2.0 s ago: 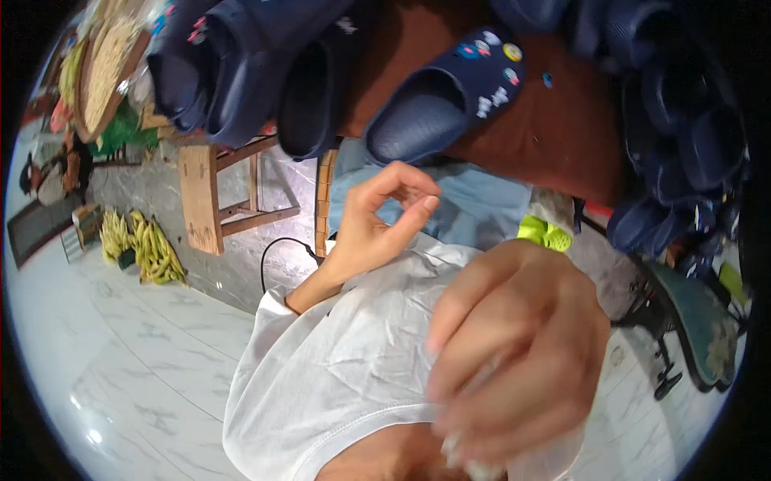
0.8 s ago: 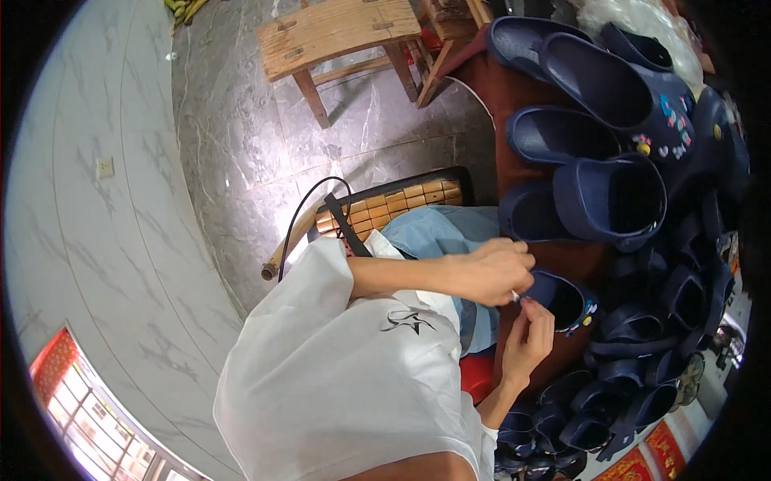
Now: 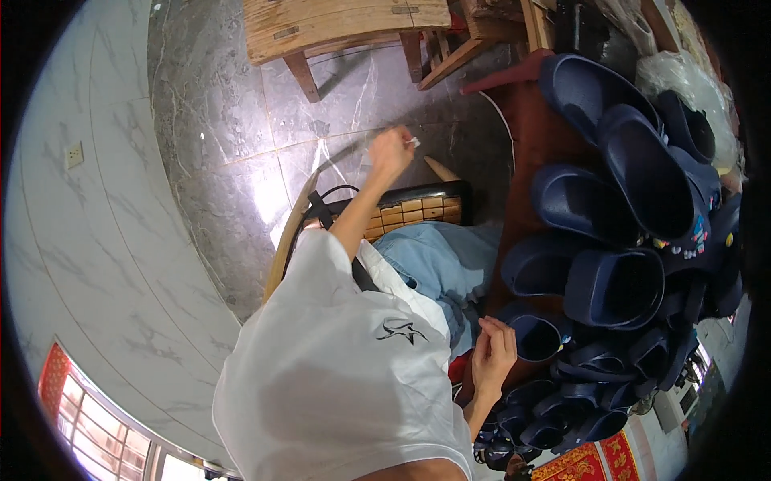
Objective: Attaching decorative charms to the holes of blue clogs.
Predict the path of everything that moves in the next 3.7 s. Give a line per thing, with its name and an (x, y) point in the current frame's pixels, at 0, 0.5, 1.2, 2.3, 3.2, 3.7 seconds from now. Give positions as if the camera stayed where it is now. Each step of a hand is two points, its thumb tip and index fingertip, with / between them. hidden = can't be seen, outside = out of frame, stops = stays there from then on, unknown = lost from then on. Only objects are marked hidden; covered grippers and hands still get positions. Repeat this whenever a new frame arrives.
navy clog with yellow donut charm: (536, 333) (536, 333) (536, 333) (545, 340) (544, 340) (551, 341)
small lollipop charm: (547, 358) (547, 358) (547, 358) (544, 355) (565, 359) hidden
left hand: (410, 145)/(405, 140) (455, 114)/(441, 110) (460, 150)/(469, 141) (558, 325)/(550, 320) (551, 327)/(549, 320) (548, 332)/(544, 327)
right hand: (485, 333)/(484, 322) (479, 333)/(483, 322) (504, 362)/(512, 360) (534, 346)/(542, 346) (553, 350)/(561, 351) (546, 352)/(559, 347)

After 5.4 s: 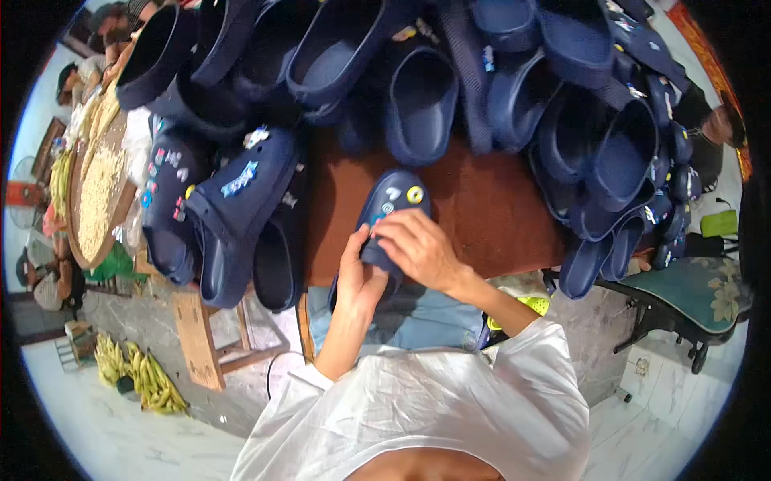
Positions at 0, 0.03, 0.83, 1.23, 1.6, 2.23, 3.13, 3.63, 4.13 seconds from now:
navy clog with yellow donut charm: (383, 234) (379, 239) (383, 247) (381, 252) (381, 251) (392, 238) (516, 223) (507, 224) (525, 224)
small lollipop charm: (375, 228) (374, 232) (379, 242) (382, 241) (385, 240) (374, 223) (509, 209) (498, 200) (511, 206)
left hand: (363, 228)/(368, 228) (363, 229)/(368, 229) (375, 234)/(379, 233) (369, 238)/(384, 236) (373, 239)/(382, 233) (351, 229)/(368, 228) (513, 230)/(511, 230) (487, 258)/(472, 223) (516, 258)/(495, 221)
right hand: (385, 247)/(380, 232) (385, 247)/(380, 233) (414, 241)/(406, 229) (409, 236)/(394, 219) (398, 237)/(391, 223) (443, 263)/(442, 246) (501, 294)/(522, 278) (515, 280)/(512, 272) (546, 294)/(540, 286)

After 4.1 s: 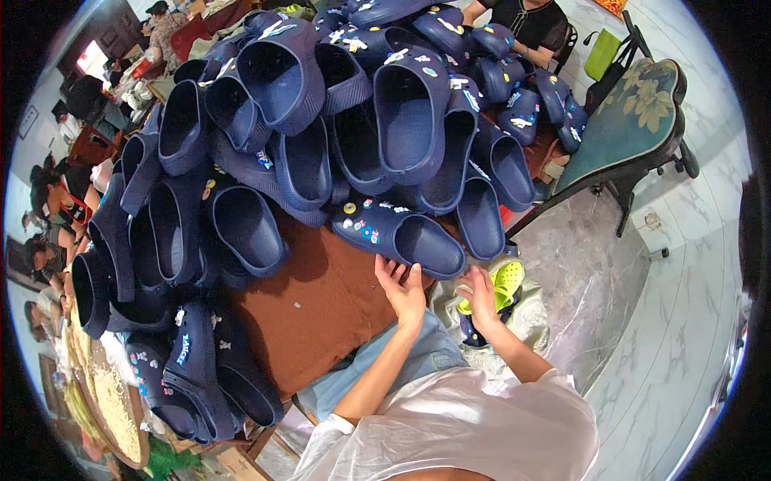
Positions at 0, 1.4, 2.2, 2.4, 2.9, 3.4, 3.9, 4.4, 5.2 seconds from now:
navy clog with flower and heart charms: (504, 162) (514, 163) (452, 263) (386, 303) (310, 336) (297, 336) (296, 335) (291, 340) (293, 341)
left hand: (416, 267)/(379, 254) (421, 286)/(394, 256) (386, 301)/(360, 280) (332, 322)/(315, 310) (287, 345)/(273, 333) (319, 367)/(309, 358) (312, 328)/(318, 319) (309, 336)/(310, 330) (302, 341)/(298, 331)
right hand: (476, 268)/(470, 265) (537, 186)/(541, 186) (510, 280)/(513, 266) (451, 299)/(447, 289) (375, 347)/(369, 335) (315, 298)/(308, 288) (323, 310)/(313, 303) (319, 322)/(310, 313) (325, 312)/(313, 302)

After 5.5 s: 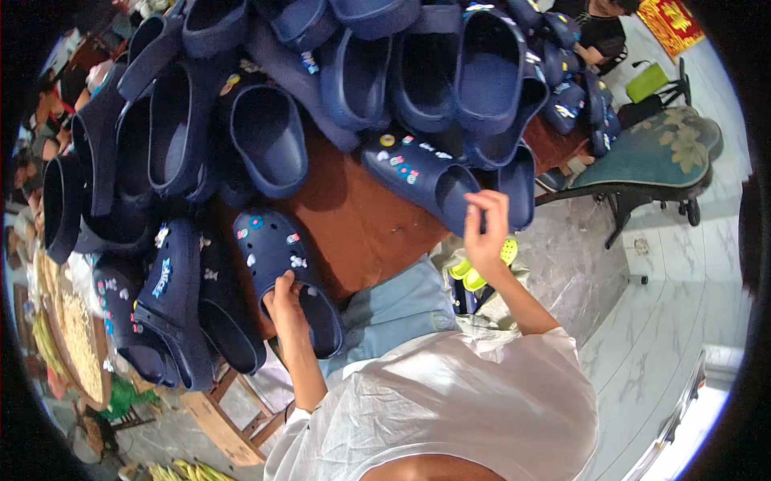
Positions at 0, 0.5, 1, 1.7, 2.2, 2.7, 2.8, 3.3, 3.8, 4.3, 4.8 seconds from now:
navy clog with small colorful charms: (512, 130) (512, 130) (507, 112) (559, 140) (540, 149) (545, 137) (543, 146) stops
navy clog with perforated top: (489, 69) (489, 69) (489, 69) (488, 87) (441, 163) (398, 220) (393, 232) (355, 256) (344, 246) (345, 256) (338, 248)
teal striped balloon charm: hidden hidden hidden (521, 52) (477, 140) (430, 195) (425, 203) (368, 218) (365, 226) (362, 236) (362, 235)
small white bone charm: hidden hidden hidden (518, 35) (484, 102) (421, 149) (411, 159) (344, 195) (346, 198) (342, 207) (344, 204)
blue flower charm: hidden hidden hidden hidden (415, 103) (359, 180) (355, 194) (321, 227) (322, 232) (320, 237) (318, 241)
white and blue cartoon dog charm: hidden hidden hidden (490, 21) (452, 73) (378, 131) (368, 145) (312, 197) stops
left hand: (288, 271)/(286, 266) (309, 305)/(294, 299) (472, 158)/(476, 105) (471, 164)/(473, 138) (403, 280)/(404, 272) (391, 334)/(396, 328) (395, 346)/(399, 338) (403, 337)/(399, 327) (386, 329)/(380, 319) (347, 297)/(343, 287) (367, 296)/(348, 274)
right hand: (472, 206)/(469, 198) (531, 148)/(541, 137) (507, 112)/(524, 107) (569, 155)/(567, 143) (555, 158)/(560, 146) (559, 143)/(571, 128) (540, 149)/(549, 130) (378, 272)/(377, 230) (369, 266)/(373, 234) (392, 236)/(383, 219) (367, 232)/(361, 209)

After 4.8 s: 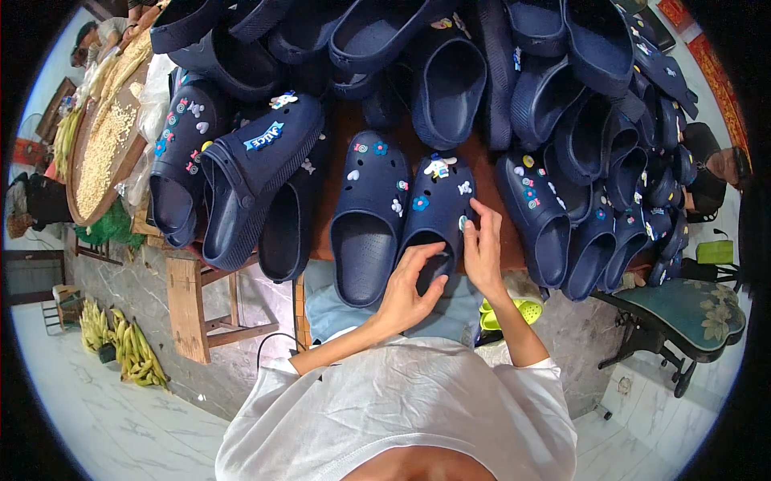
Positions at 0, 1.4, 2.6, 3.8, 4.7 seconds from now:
navy clog with perforated top: (436, 220) (428, 239) (426, 226) stops
blue flower charm: (420, 203) (422, 207) (406, 205) stops
left hand: (442, 276)/(440, 248) (268, 228)/(253, 205) (449, 239)/(447, 229) (427, 253)/(435, 240) (419, 208)/(437, 199)
right hand: (468, 223)/(474, 201) (468, 225)/(472, 205) (461, 235)/(462, 213) (479, 220)/(479, 206) (463, 190)/(465, 181)

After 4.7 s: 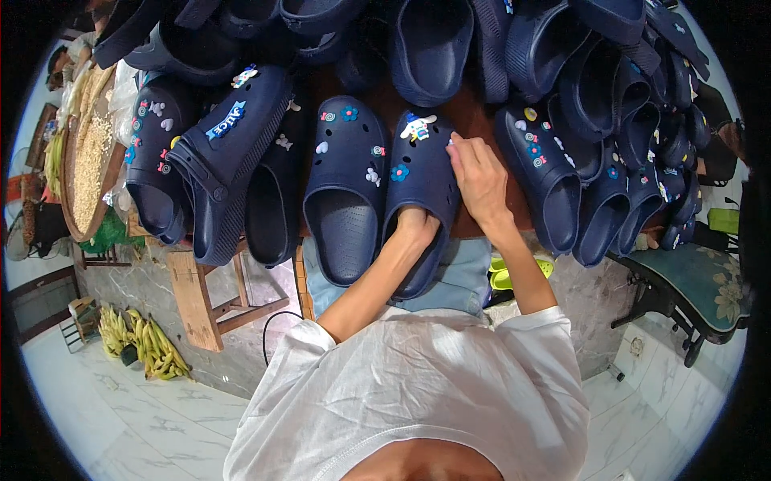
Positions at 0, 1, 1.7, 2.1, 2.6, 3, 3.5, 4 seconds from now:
small white bone charm: (452, 143) hidden (477, 165) stops
blue flower charm: (400, 172) (398, 173) (397, 167) (491, 176) stops
white and blue cartoon dog charm: (418, 126) (414, 129) (416, 127) (417, 126) (412, 132) (413, 143) (418, 146) (487, 149)
left hand: (409, 170)/(429, 159) (387, 200)/(404, 198) (388, 199)/(399, 191) (414, 186)/(419, 176) (442, 156)/(435, 141) (445, 165)/(448, 145) (432, 162)/(435, 148) (409, 191)/(415, 179)
right hand: (456, 148)/(457, 137) (462, 168)/(460, 154) (404, 162)/(412, 156) (490, 176)/(493, 165) (429, 140)/(430, 116) (415, 161)/(415, 122) (403, 153)/(414, 137) (480, 147)/(487, 133)

